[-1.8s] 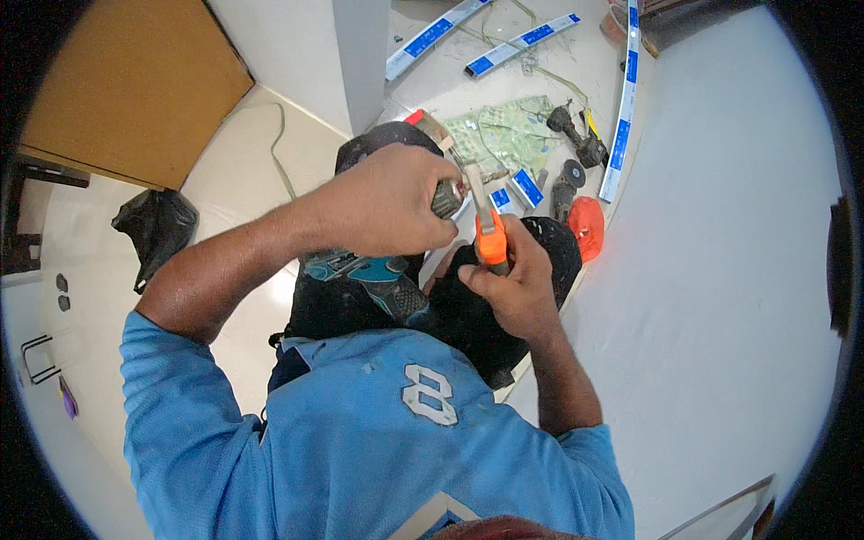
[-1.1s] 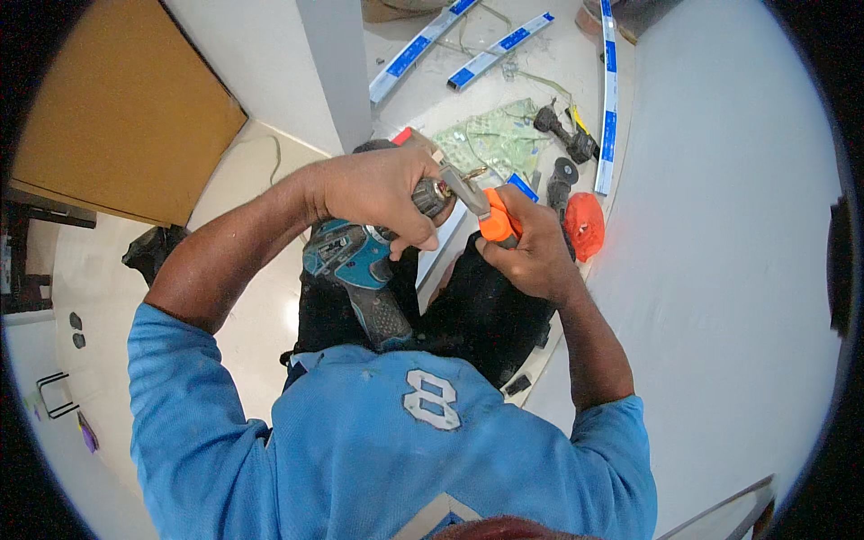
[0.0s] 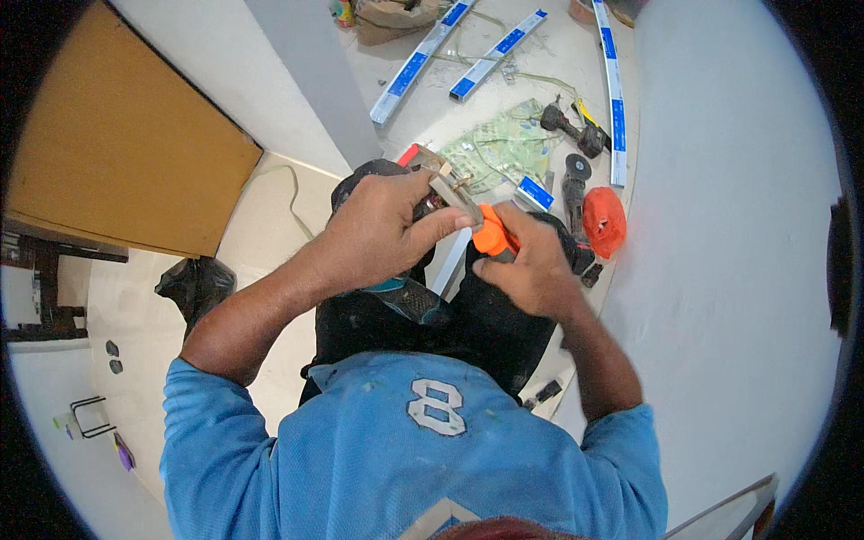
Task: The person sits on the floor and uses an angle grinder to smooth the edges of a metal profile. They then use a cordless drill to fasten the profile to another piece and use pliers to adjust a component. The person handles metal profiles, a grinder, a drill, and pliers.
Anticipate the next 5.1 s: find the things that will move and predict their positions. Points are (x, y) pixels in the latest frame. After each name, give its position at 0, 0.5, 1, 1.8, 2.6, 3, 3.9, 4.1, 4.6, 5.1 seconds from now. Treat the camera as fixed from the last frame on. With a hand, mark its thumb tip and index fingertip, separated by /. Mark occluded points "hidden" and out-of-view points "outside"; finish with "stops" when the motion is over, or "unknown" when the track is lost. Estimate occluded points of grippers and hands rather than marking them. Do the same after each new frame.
teal cordless drill: (387, 283) (371, 281) (356, 278) (360, 269) (357, 269) (357, 269) (360, 283) (312, 291) (331, 296) (336, 299)
orange-handled pliers: (482, 227) (482, 232) (496, 208) (484, 207) (506, 208) (509, 206) (519, 207) (665, 112) (529, 213) (507, 222)
brass-colored drill bit: (459, 184) (456, 194) (424, 202) (433, 167) (436, 184) (436, 183) (457, 207) (379, 231) (416, 226) (434, 230)
left hand: (466, 221)/(427, 215) (453, 249)/(439, 238) (441, 266)/(415, 248) (435, 221)/(420, 197) (437, 246)/(413, 230) (438, 245)/(415, 229) (430, 266)/(408, 251) (390, 290)/(369, 274) (414, 276)/(396, 269) (414, 277)/(399, 268)
right hand: (477, 267)/(487, 226) (475, 268)/(485, 230) (514, 242)/(501, 200) (477, 249)/(478, 207) (528, 233)/(509, 177) (532, 231)/(521, 195) (543, 217)/(535, 180) (653, 156)/(648, 123) (555, 225)/(547, 201) (533, 219)/(526, 198)

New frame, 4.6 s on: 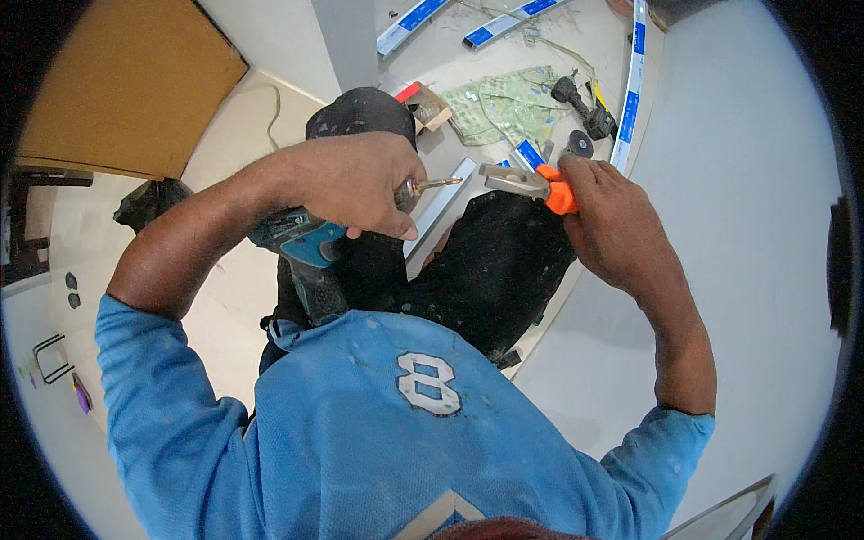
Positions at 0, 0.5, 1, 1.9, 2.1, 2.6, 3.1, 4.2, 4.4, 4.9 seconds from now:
teal cordless drill: (308, 243) (313, 248) (311, 250) (308, 270) (311, 281) (287, 267) (296, 259) (304, 272) (306, 247) (309, 247)
orange-handled pliers: (545, 188) (521, 192) (515, 201) (518, 206) (528, 190) (723, 147) (506, 183) (506, 203) (508, 188) (509, 193)
brass-colored drill bit: (440, 182) (450, 189) (444, 191) (439, 202) (444, 206) (391, 172) (420, 179) (428, 208) (433, 201) (435, 199)
left hand: (409, 233)/(387, 220) (407, 233)/(390, 219) (404, 234)/(385, 217) (396, 240)/(381, 221) (400, 246)/(385, 227) (362, 216)/(346, 205) (387, 220)/(367, 207) (396, 248)/(366, 235) (397, 257)/(370, 239) (392, 243)/(371, 228)
right hand: (570, 208)/(568, 180) (550, 196)/(548, 172) (543, 223)/(534, 192) (558, 204)/(546, 179) (563, 182)/(546, 153) (709, 173)/(716, 152) (531, 197)/(531, 174) (539, 194)/(534, 172) (555, 165)/(548, 149) (560, 185)/(549, 165)

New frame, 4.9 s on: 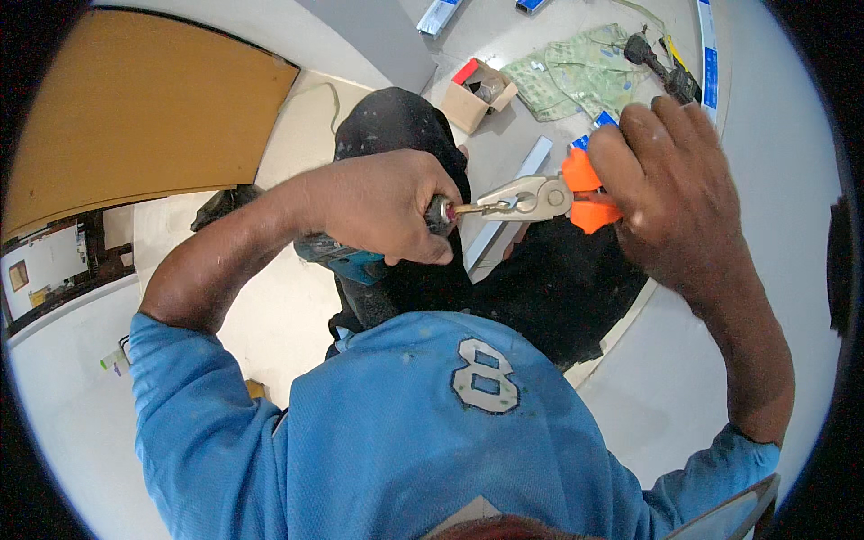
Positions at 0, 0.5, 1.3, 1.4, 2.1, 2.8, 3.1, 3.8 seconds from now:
teal cordless drill: (355, 263) (329, 278) (315, 194) (325, 186) (339, 165) hidden hidden hidden
orange-handled pliers: (567, 194) hidden hidden hidden (657, 197) (640, 245) hidden hidden
brass-colored drill bit: (479, 208) hidden hidden hidden (628, 141) (600, 77) (574, 37) (493, 15)
left hand: (436, 259)/(410, 246) (404, 270)/(377, 259) (288, 166)/(288, 171) (287, 167)/(288, 171) (317, 134)/(323, 134) (592, 89)/(604, 86) (585, 30)/(592, 28) (484, 3)/(497, 4)

